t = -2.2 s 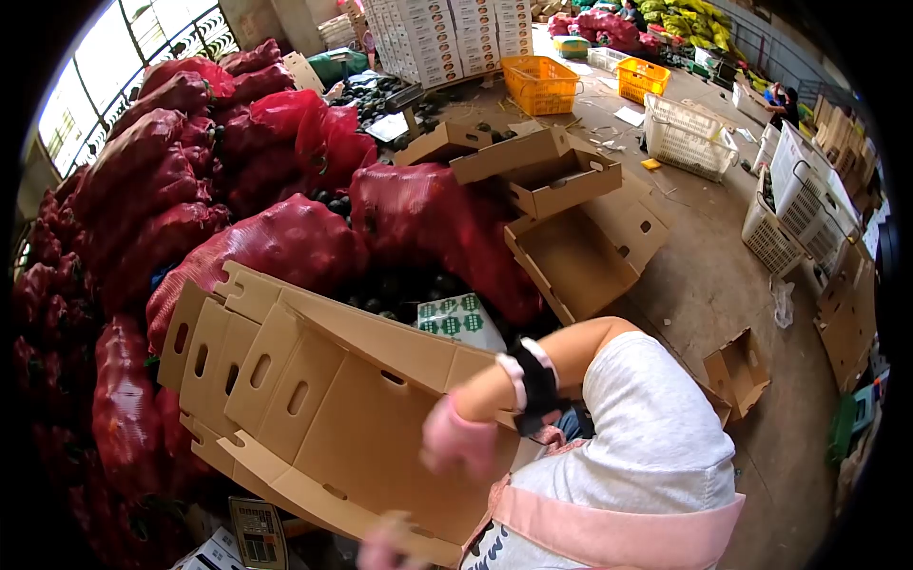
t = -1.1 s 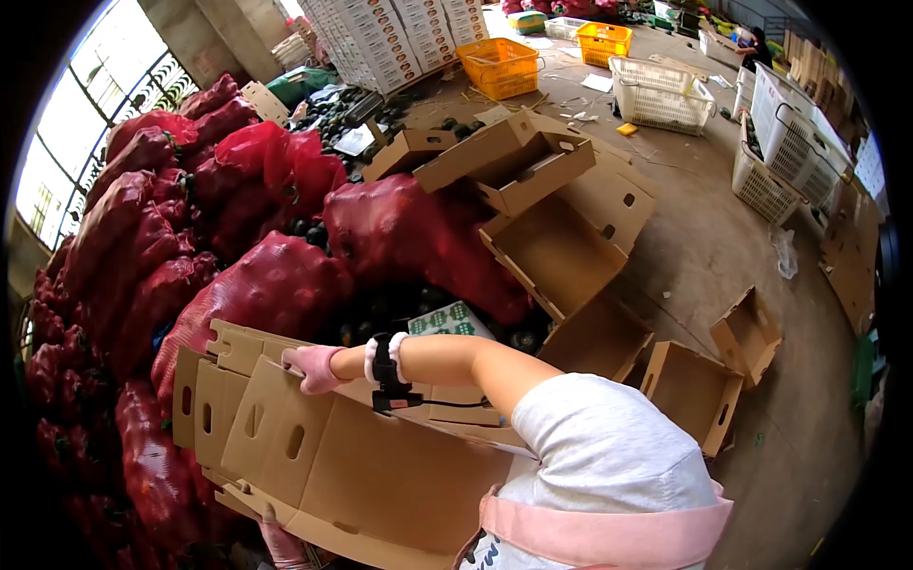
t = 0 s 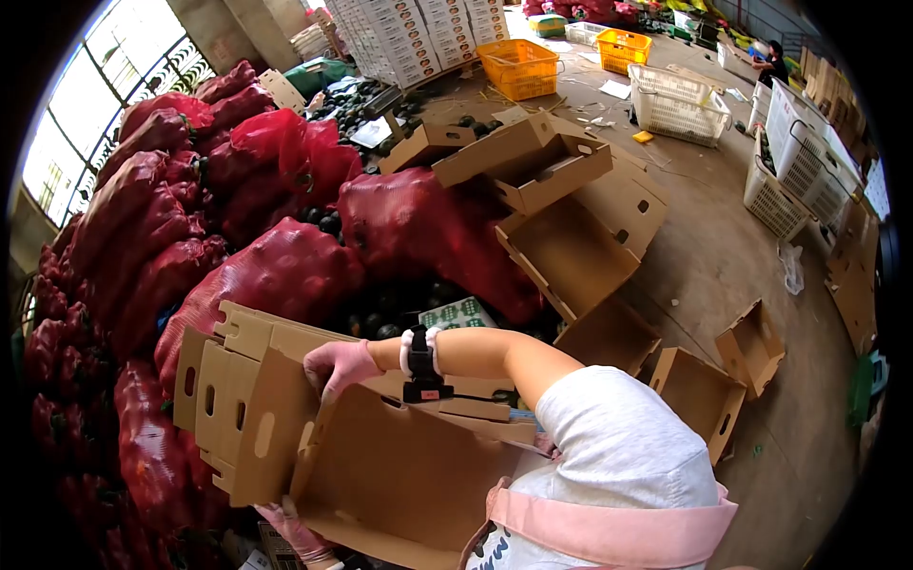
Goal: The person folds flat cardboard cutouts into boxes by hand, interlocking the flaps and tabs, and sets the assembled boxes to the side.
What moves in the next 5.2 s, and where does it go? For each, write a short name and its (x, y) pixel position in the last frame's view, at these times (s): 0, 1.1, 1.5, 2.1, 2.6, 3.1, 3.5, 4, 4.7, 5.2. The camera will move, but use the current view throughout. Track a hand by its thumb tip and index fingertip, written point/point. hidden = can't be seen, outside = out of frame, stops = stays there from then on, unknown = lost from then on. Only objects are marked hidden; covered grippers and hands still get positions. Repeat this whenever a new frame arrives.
white and brown cardboard box: (392, 477) (408, 468) (408, 457) (429, 457) (416, 457) outside outside stops
white and brown cardboard box: (235, 399) (235, 399) (235, 399) (235, 399) (235, 399) (235, 399) (312, 483) (297, 469) (363, 495) (348, 499)
left hand: (282, 498)/(259, 479) (312, 516)/(304, 500) (298, 549)/(286, 541) (336, 498)/(306, 477) (311, 507)/(301, 498) outside (407, 537)/(370, 554) (453, 546)/(416, 536) (480, 569)/(466, 564) (439, 537)/(410, 538)
right hand: (324, 403)/(315, 386) (338, 418)/(321, 407) (346, 421)/(330, 410) (364, 417)/(327, 397) (325, 426)/(309, 414) (377, 363)/(352, 350) (420, 396)/(388, 341) (483, 436)/(433, 448) (530, 444)/(505, 438) (476, 457)/(442, 455)

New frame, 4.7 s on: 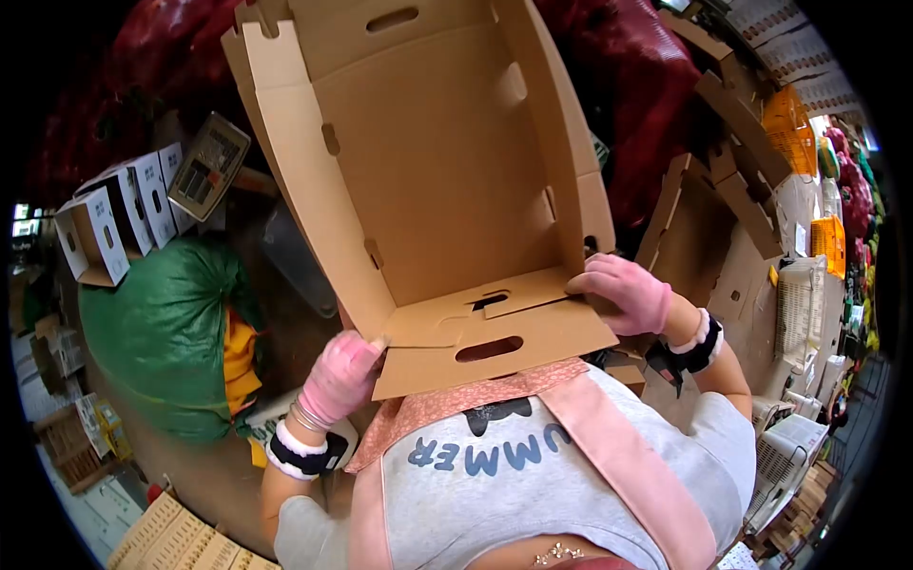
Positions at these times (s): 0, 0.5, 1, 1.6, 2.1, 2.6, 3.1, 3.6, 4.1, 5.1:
white and brown cardboard box: (435, 178) (431, 166) (405, 167) (404, 146) (424, 166) (449, 210) (463, 158) (119, 73) (149, 142) (149, 142)
white and brown cardboard box: outside outside outside outside outside outside outside outside (401, 106) (395, 86)
left hand: (388, 362)/(386, 345) (398, 292)/(375, 266) (450, 358)/(463, 348) (312, 118)/(316, 85) (313, 92)/(322, 79) (357, 158)/(355, 95) (293, 109)/(299, 91) (131, 163)/(150, 138) (365, 252)/(294, 245) (181, 295)/(207, 264)
right hand: (589, 318)/(578, 286) (547, 271)/(536, 234) (514, 329)/(506, 320) (500, 49)/(504, 17) (538, 52)/(530, 30) (525, 116)/(512, 59) (533, 16)/outside (615, 96)/(613, 65) (547, 204)/(583, 131) (714, 170)/(676, 155)

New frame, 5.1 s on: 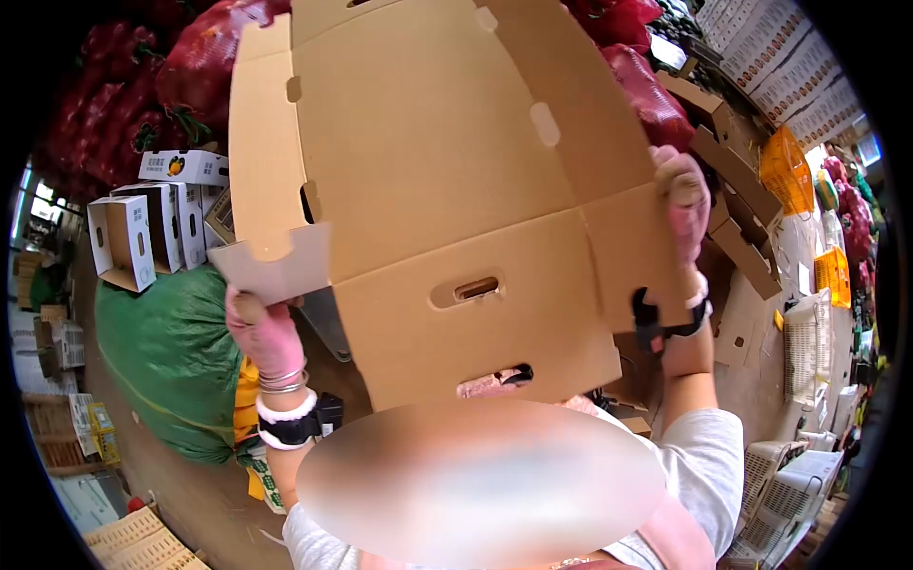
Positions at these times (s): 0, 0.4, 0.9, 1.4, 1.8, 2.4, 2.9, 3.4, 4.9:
white and brown cardboard box: (435, 142) (431, 197) (491, 209) (475, 202) (463, 196) (467, 244) (454, 241) (479, 235) (462, 279)
left hand: (229, 289)/(255, 271) (307, 271)/(315, 275) (359, 382)/(349, 361) (426, 349)/(414, 327) (438, 351)/(428, 325) (308, 165)/(293, 149) (344, 141)/(370, 145) (358, 150)/(346, 138) (296, 340)/(285, 324)
right hand: (678, 195)/(652, 192) (600, 206)/(580, 209) (605, 316)/(608, 301) (548, 319)/(557, 306) (504, 327)/(499, 306) (532, 166)/(549, 136) (505, 124)/(503, 93) (532, 132)/(526, 102) (495, 183)/(486, 136)

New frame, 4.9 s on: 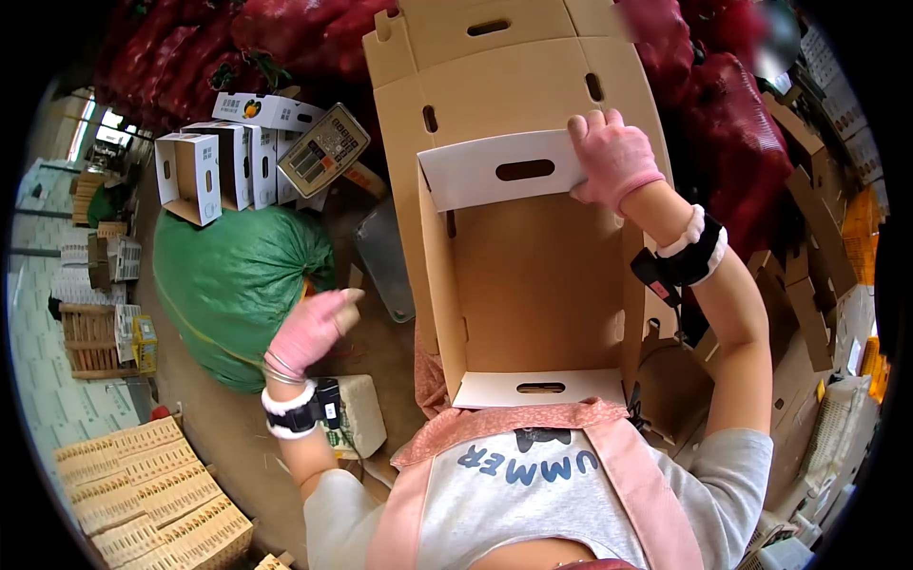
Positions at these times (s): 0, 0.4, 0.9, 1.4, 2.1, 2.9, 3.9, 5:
white and brown cardboard box: (531, 278) (538, 267) (550, 242) (236, 77) (241, 94) stops
white and brown cardboard box: (514, 93) (514, 93) (514, 93) (514, 93) (524, 151) (557, 160) (516, 131) (519, 222)
left hand: (349, 310)/(341, 290) (462, 186)/(456, 140) (438, 150)/(446, 132) (246, 163)/(255, 160) (452, 282)/(398, 251) (348, 248)/(331, 251) (479, 295)/(490, 253) (408, 110)/(457, 113)
right hand: (585, 186)/(583, 133) (586, 181)/(583, 131) (589, 127)/(583, 95) (723, 178)/(723, 173) (634, 258)/(677, 198) (737, 275)/(736, 272) (567, 287)/(564, 262) (616, 120)/(622, 90)

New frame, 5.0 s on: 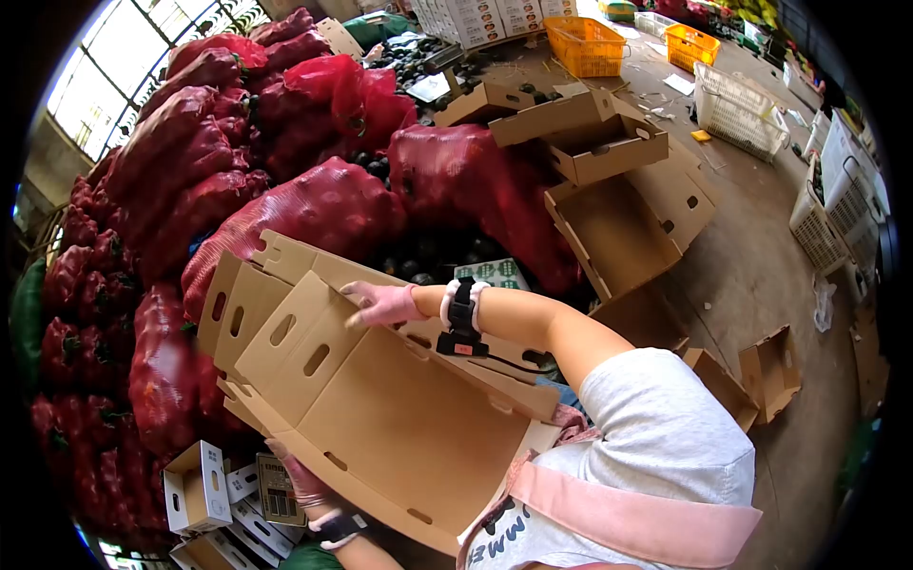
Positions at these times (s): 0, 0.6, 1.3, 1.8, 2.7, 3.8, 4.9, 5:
white and brown cardboard box: (399, 420) (405, 429) (407, 443) (417, 453) (428, 436) (422, 441) (154, 491) (153, 494)
left hand: (272, 439)/(298, 412) (290, 412)/(302, 397) (307, 439)/(286, 429) (331, 465)/(323, 433) (326, 429)/(318, 419) (367, 501)/(362, 499) (211, 567)/(209, 544) (217, 569)/(215, 543)
right hand: (351, 325)/(345, 294) (352, 361)/(339, 308) (352, 330)/(336, 313) (363, 323)/(364, 349) (362, 355)/(347, 350) (363, 355)/(355, 350) (357, 313)/(332, 291) (362, 313)/(339, 290)

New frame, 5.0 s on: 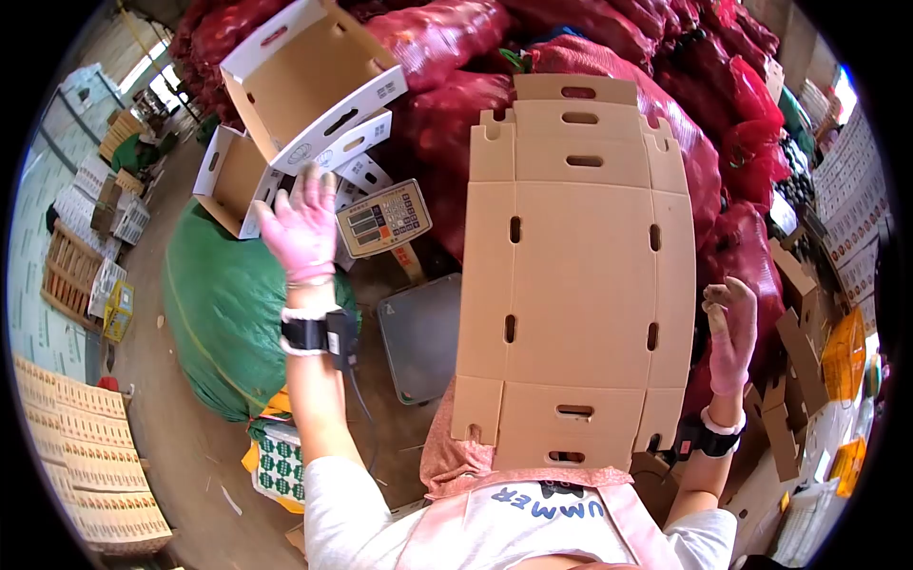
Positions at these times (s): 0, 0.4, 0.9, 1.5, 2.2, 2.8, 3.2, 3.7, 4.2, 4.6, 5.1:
white and brown cardboard box: (311, 81) (411, 276) stops
white and brown cardboard box: (582, 278) (580, 279) (578, 281) (608, 283) (591, 304) (599, 353) (596, 364) (602, 366) (586, 388) (581, 373) (573, 378)
left hand: (261, 198)/(291, 180) (493, 374)/(460, 326) (503, 400)/(495, 359) (511, 393)/(495, 387) (533, 409)/(536, 376) (532, 437)/(552, 415) (561, 246)/(564, 232) (569, 239)/(574, 233) (558, 285)/(563, 264) (555, 277)/(546, 261) (437, 398)/(444, 375)
right hand: (715, 310)/(726, 278) (654, 381)/(695, 345) (625, 430)/(628, 381) (698, 420)/(699, 412) (587, 441)/(602, 399) (626, 461)/(616, 435) (678, 299)/(681, 281) (693, 306)/(696, 287) (671, 345)/(677, 301) (662, 301)/(670, 289) (629, 313)/(634, 271)

